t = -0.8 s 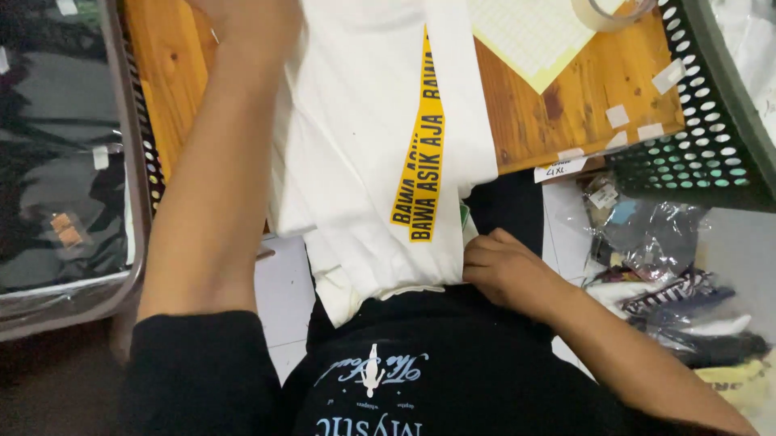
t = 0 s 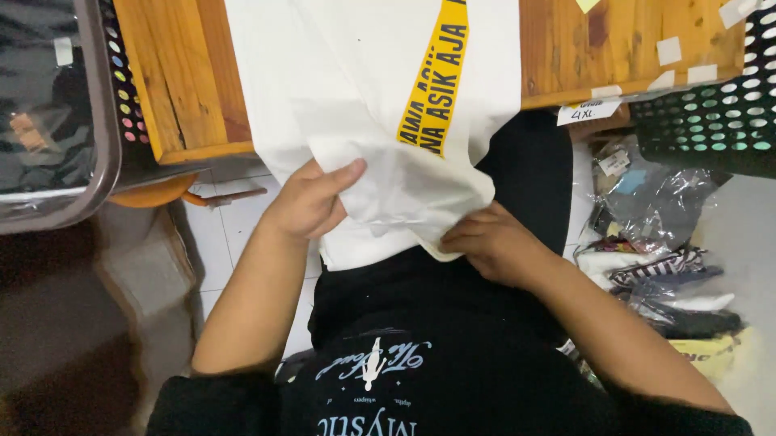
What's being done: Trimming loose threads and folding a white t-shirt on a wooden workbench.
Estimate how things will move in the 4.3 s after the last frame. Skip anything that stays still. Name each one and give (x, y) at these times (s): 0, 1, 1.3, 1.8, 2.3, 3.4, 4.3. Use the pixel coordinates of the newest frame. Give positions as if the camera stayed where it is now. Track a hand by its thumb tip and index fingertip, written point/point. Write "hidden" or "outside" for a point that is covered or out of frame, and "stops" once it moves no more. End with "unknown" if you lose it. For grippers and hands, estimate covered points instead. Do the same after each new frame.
white t-shirt with yellow print: (378, 115) (390, 142) (385, 140) (389, 162) (392, 129) (367, 59) (369, 21)
left hand: (358, 165)/(384, 134) (348, 316)/(360, 298) (326, 308)/(341, 305) (330, 310)/(341, 302) (314, 217)/(313, 204) (258, 131)/(244, 122) (322, 189)/(314, 171)
right hand: (459, 244)/(446, 248) (475, 278)/(454, 278) (476, 273)/(458, 270) (485, 272)/(471, 268) (476, 187)/(490, 143) (497, 84)/(514, 71) (484, 122)/(504, 83)

